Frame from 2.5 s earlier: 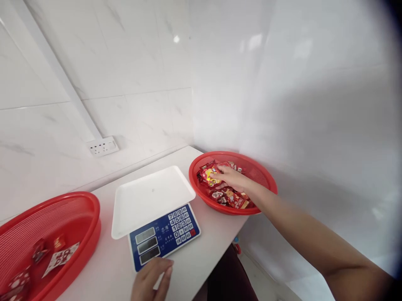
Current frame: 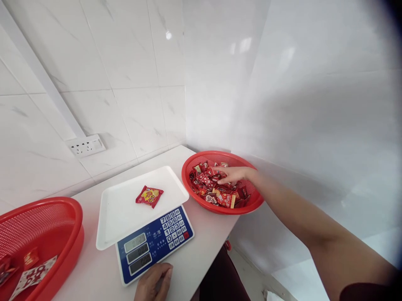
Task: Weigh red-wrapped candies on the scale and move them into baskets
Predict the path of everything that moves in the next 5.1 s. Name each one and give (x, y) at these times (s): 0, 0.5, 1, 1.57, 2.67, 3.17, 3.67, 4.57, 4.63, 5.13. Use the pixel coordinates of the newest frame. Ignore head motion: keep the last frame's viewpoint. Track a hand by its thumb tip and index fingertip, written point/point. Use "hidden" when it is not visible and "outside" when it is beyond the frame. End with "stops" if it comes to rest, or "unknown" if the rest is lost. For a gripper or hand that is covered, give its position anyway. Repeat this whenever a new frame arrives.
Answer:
red candy packet with white print: hidden (220, 172) (207, 171) (175, 187) hidden hidden hidden hidden hidden hidden
small red and black candy packet: hidden hidden hidden hidden hidden hidden (195, 171) (170, 199) stops
right hand: (217, 184)/(212, 171) (221, 179)/(216, 167) (209, 175)/(205, 169) (174, 189)/(170, 185) (197, 172)/(196, 169) (215, 194)/(209, 185) (205, 174)/(201, 175) (183, 168)/(180, 168) (188, 166)/(185, 166) (209, 169)/(206, 170)

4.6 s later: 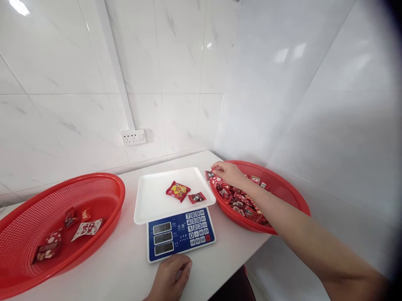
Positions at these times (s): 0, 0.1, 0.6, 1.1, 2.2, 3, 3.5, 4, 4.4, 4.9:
red plastic basket full of candies: (259, 196) (259, 196) (259, 196) (259, 196) (259, 196) (259, 196) (259, 196) (261, 200) (264, 203) (265, 203)
right hand: (214, 171)/(210, 170) (219, 170)/(215, 170) (239, 178)/(235, 179) unknown

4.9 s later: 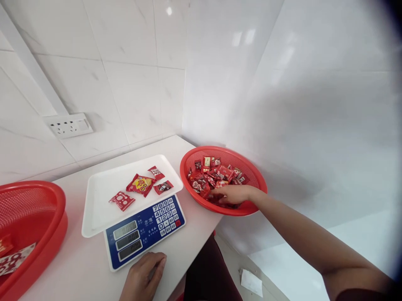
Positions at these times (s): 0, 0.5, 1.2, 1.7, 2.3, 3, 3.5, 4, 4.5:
red and yellow candy packet: (141, 185) (141, 185) (141, 185) (141, 185) (141, 185) (141, 185) (146, 187) (104, 187) (42, 236)
left hand: (164, 262)/(167, 261) (162, 259)/(165, 257) (158, 261)/(163, 262) (162, 264)/(168, 265) outside (111, 229)/(107, 209) (149, 196)/(148, 180) (108, 190)/(104, 188) (133, 200)/(128, 179)
right hand: (222, 199)/(209, 195) (192, 176)/(194, 176) (182, 183)/(176, 174) (210, 208)/(207, 200) (203, 202)/(202, 193) stops

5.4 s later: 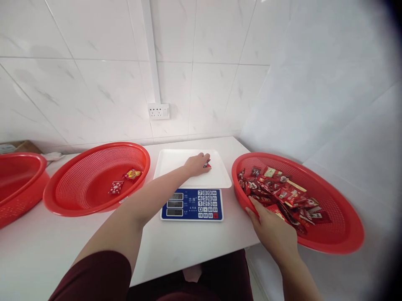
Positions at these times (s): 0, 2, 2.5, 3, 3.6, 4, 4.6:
red plastic basket full of candies: (296, 202) (287, 193) stops
red plastic basket: (99, 179) hidden (128, 171) stops
dark red candy packet with white logo: hidden hidden hidden hidden hidden (218, 161) (178, 162)
small red candy packet: hidden hidden hidden hidden hidden (225, 153) (195, 156)
right hand: (251, 207)/(250, 198) (263, 206)/(259, 191) (278, 218)/(265, 199) (272, 189)/(271, 189) (276, 187)/(273, 182) (220, 152)/(222, 148) (204, 149)/(204, 149)

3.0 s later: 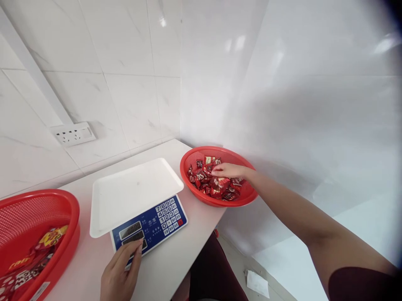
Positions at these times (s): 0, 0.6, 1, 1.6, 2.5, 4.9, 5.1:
dark red candy packet with white logo: hidden hidden (165, 172) (123, 189) stops
small red candy packet: hidden hidden (167, 163) (140, 176) (148, 176) stops
right hand: (212, 176)/(212, 176) (214, 174)/(211, 171) (163, 163)/(164, 158) (147, 165)/(148, 164) unknown

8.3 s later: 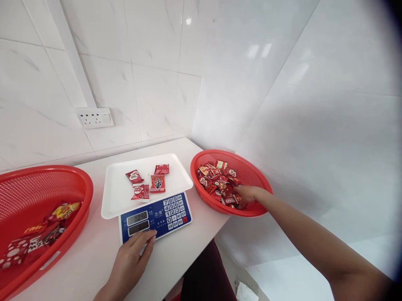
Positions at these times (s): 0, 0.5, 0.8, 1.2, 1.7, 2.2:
dark red patterned candy packet: hidden (232, 174) (223, 172) (187, 173) (172, 173) (169, 183)
small orange-red candy: hidden (239, 173) (230, 173) (197, 176) (182, 171) (192, 179)
left hand: (152, 240)/(156, 234) (151, 240)/(155, 233) (149, 239)/(155, 234) (164, 262)/(169, 258) (167, 267)/(171, 257) (165, 263)/(169, 253)
right hand: (241, 208)/(232, 197) (229, 179)/(232, 179) (218, 178)/(223, 178) (187, 183)/(190, 178) (173, 178)/(173, 170) (182, 181)/(179, 173)

